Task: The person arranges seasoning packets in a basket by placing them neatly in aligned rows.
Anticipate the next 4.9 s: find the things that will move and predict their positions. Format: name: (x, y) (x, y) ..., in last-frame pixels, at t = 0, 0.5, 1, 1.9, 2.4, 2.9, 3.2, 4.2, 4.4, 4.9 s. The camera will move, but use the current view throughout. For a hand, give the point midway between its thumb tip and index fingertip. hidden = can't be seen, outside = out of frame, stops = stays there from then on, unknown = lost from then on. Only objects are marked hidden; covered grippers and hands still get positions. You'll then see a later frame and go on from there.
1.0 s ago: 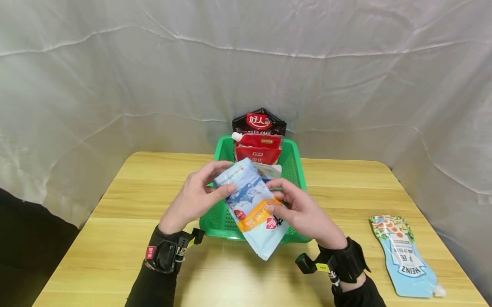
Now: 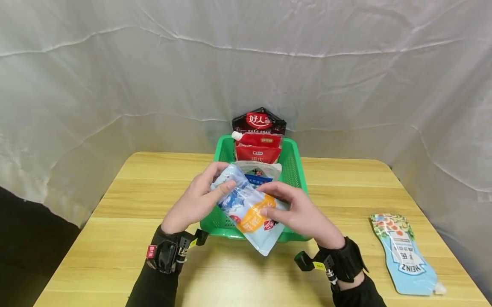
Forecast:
light blue salt pouch with orange band: (248, 211) (249, 186) (251, 180) (263, 191) (261, 194) (261, 178) (260, 172) (260, 186) (259, 193) (256, 198)
left hand: (237, 176) (220, 161) (220, 159) (247, 189) (249, 196) (243, 184) (241, 180) (252, 186) stops
right hand: (260, 201) (282, 173) (270, 179) (282, 185) (278, 187) (285, 173) (281, 174) (281, 182) (276, 185) (273, 187)

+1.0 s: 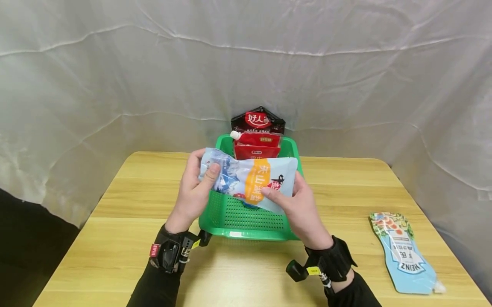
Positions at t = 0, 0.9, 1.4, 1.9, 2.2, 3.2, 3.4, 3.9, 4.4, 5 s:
light blue salt pouch with orange band: (250, 179) (262, 190) (260, 194) (259, 178) (259, 171) (259, 186) (258, 193) (254, 197) (252, 202) (257, 198)
left hand: (218, 159) (246, 189) (248, 196) (241, 184) (239, 180) (251, 186) (250, 186) (249, 187) (249, 193) (213, 181)
right hand: (269, 179) (281, 185) (277, 186) (284, 172) (279, 173) (280, 182) (275, 185) (272, 187) (269, 189) (272, 184)

